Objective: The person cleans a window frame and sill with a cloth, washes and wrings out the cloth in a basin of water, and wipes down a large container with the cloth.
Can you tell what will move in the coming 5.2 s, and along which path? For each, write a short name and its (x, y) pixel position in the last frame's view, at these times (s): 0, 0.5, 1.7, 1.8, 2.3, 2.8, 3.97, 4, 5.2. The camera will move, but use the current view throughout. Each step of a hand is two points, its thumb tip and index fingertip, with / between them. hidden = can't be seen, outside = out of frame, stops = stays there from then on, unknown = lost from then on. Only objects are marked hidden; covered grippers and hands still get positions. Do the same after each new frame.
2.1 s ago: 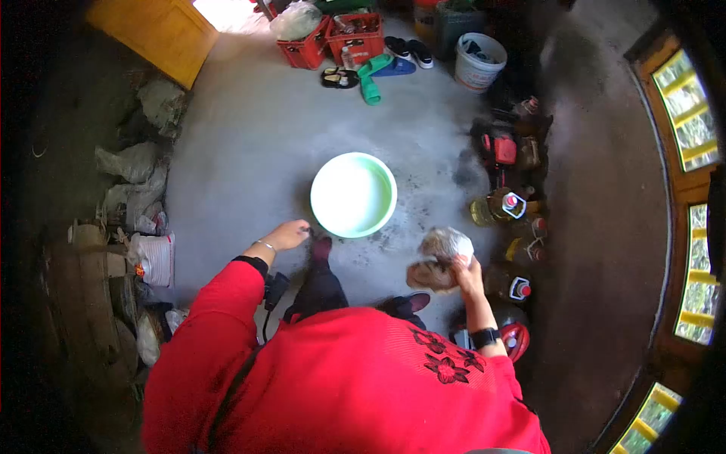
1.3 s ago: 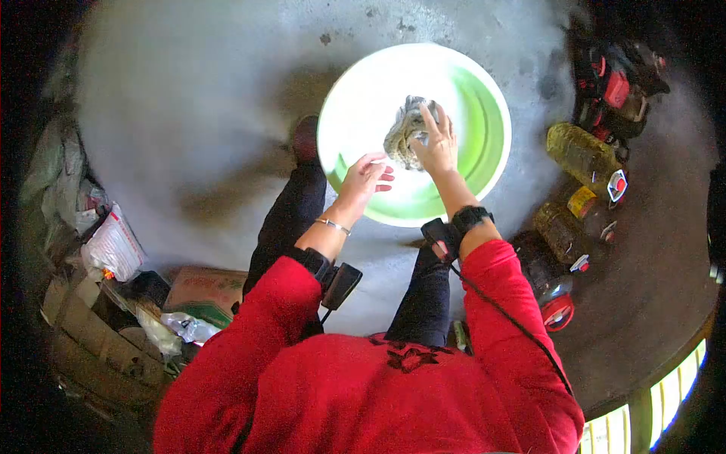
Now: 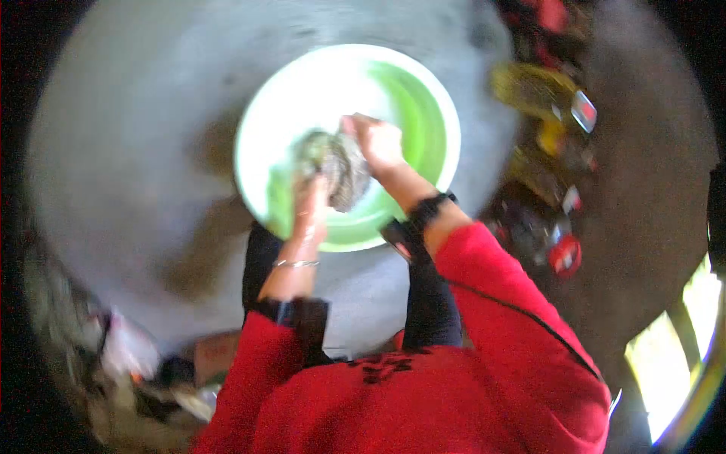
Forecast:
grey-white cloth: (335, 167) (328, 136) (374, 138) (356, 133) (312, 159) (353, 148) (361, 162) (357, 165) (336, 187)
left hand: (318, 170)/(316, 159) (298, 157)/(278, 157) (307, 161)/(283, 153) (311, 154)/(295, 158) (307, 162)/(309, 156) (292, 162)/(285, 155) (314, 151)/(343, 150) (316, 151)/(346, 150) (324, 174)/(331, 159)
right hand: (343, 125)/(349, 125) (326, 140)/(328, 129) (357, 146)/(362, 137) (349, 148)/(358, 131) (326, 154)/(332, 149) (318, 161)/(324, 136) (377, 155)/(368, 150) (371, 158)/(364, 155) (355, 168)/(346, 168)

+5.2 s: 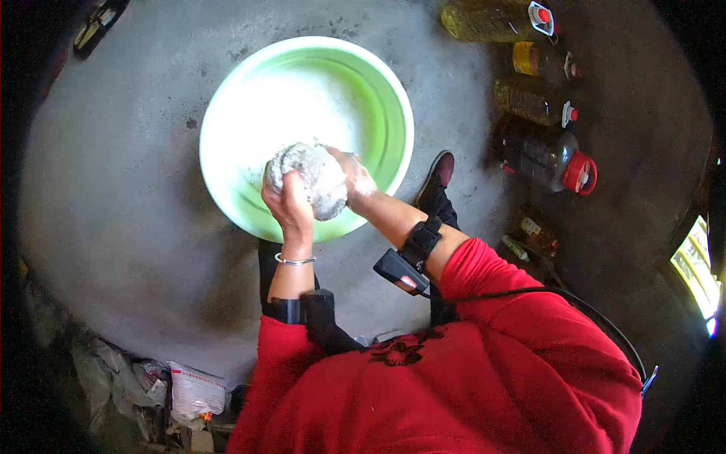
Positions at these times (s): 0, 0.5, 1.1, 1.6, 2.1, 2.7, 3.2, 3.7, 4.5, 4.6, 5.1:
grey-white cloth: (309, 179) (540, 183) (615, 203) (620, 198) (624, 197) (626, 220) (633, 221) (624, 266) (598, 263) (602, 260) (637, 281)
small white plastic cup: (585, 176) (585, 176) (585, 176) (585, 176) (585, 176) (585, 176) (585, 176) (585, 176) (592, 172) (598, 170) (683, 220)
left hand: (288, 172)/(292, 156) (500, 159)/(469, 132) (613, 203)/(605, 199) (620, 216)/(615, 184) (620, 206)/(626, 197) (640, 193)/(638, 194) (638, 198)/(639, 186) (623, 239)/(619, 239) (591, 176)/(592, 166) (598, 174)/(600, 163) (681, 223)/(686, 221)
right hand: (321, 156)/(317, 159) (595, 189)/(580, 193) (622, 211)/(614, 214) (623, 215)/(616, 205) (629, 205)/(622, 197) (614, 240)/(614, 238) (621, 258)/(622, 260) (627, 285)/(624, 280) (601, 267)/(598, 262) (604, 264)/(602, 260) (636, 277)/(639, 274)

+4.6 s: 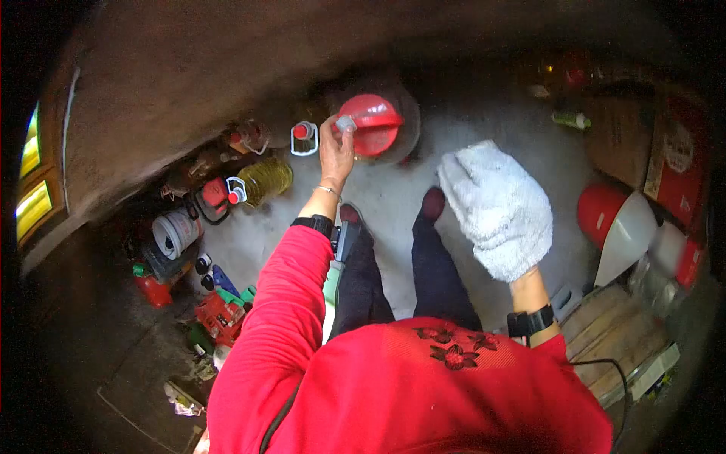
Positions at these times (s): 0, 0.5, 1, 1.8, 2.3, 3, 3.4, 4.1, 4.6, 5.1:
grey-white cloth: (498, 210) (541, 289) (516, 283) (484, 275) (486, 270) (462, 361) (555, 278) (543, 297) (445, 390) (389, 440)
small white plastic cup: (345, 125) hidden hidden hidden hidden (78, 282) (127, 232) (148, 213) (171, 261) (233, 342)
right hand: (529, 196)/(537, 169) (553, 257)/(589, 208) unknown

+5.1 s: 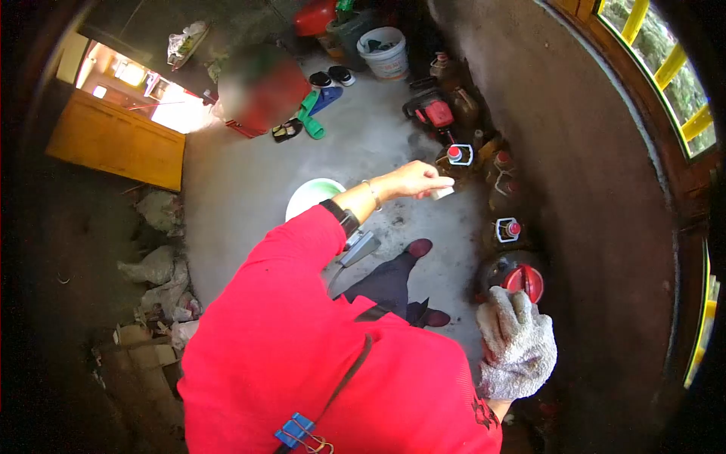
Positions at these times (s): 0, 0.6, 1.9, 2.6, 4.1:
grey-white cloth: (516, 344) (532, 328) (535, 250) (538, 257) (543, 284)
small white plastic cup: (441, 191) (451, 153) hidden (507, 129) (472, 149)
left hand: (450, 185)/(436, 192) (452, 155)/(449, 148) (486, 138)/(485, 130) (503, 133)/(507, 125) (470, 146)/(474, 132)
right hand: (421, 363)/(425, 353) (453, 324)/(457, 315) (491, 243)/(490, 237) (505, 251)/(507, 243) (535, 280)/(545, 277)

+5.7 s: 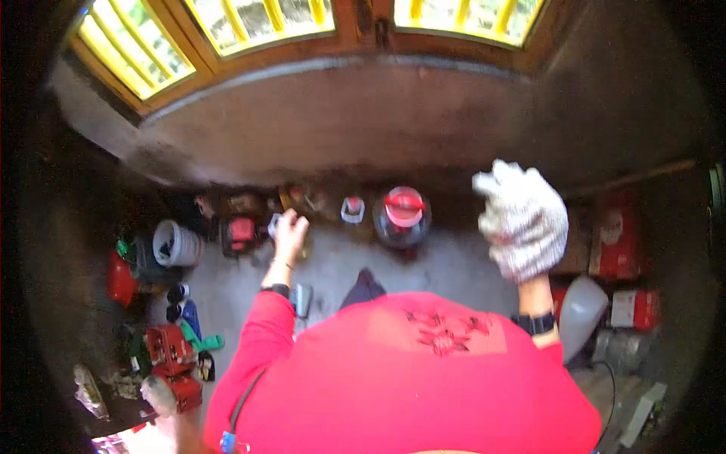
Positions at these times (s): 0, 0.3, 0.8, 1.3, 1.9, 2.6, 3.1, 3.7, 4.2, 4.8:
grey-white cloth: (523, 220) (467, 214) (467, 208) (488, 228) (489, 214) (407, 201) (409, 220) (416, 222) (412, 230) (426, 219)
red carrying handle of the large glass jar: (404, 204) (404, 204) (404, 204) (400, 221) (408, 247) (403, 246) stops
left hand: (303, 221)/(297, 218) (301, 238)/(299, 231) (389, 210)/(390, 206) (396, 213)/(377, 220) (402, 243)/(392, 239) (403, 243)/(398, 238) stops
right hand: (500, 212)/(499, 185) (459, 210)/(456, 183) (470, 229)/(469, 201) (485, 252)/(480, 227) (493, 245)/(491, 218) (392, 183)/(394, 176) (423, 246)/(414, 236) (433, 214)/(429, 200) (404, 230)/(400, 220) (449, 205)/(451, 202)

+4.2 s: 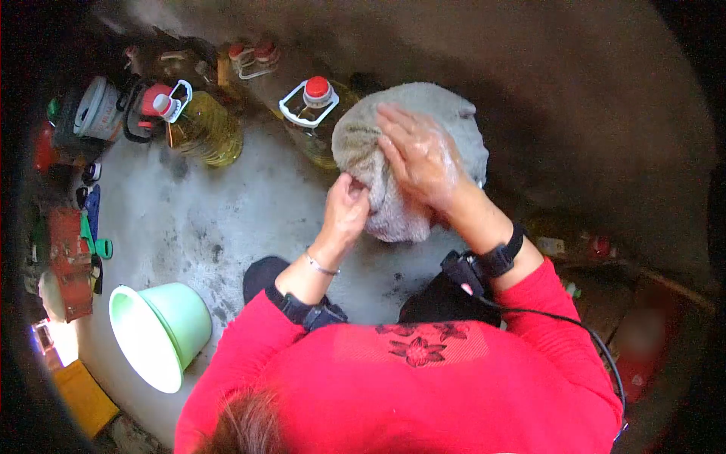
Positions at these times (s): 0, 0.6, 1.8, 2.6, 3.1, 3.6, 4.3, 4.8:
grey-white cloth: (403, 153) (431, 154) (429, 124) (471, 167) (455, 162) (458, 179) (450, 173) (470, 175)
red carrying handle of the large glass jar: (369, 169) (371, 185) (378, 198) (380, 197) (382, 198) (374, 188) (372, 182) (385, 192)
left hand: (371, 188)/(370, 172) (376, 186)/(374, 176) (383, 178)/(378, 176) stops
right hand: (387, 146)/(387, 122) (483, 145)/(487, 142) (400, 145)/(399, 136) (441, 171)/(443, 156) (463, 104)/(460, 95) (416, 188)/(413, 164) (405, 171)/(402, 159) (480, 119)/(479, 109)

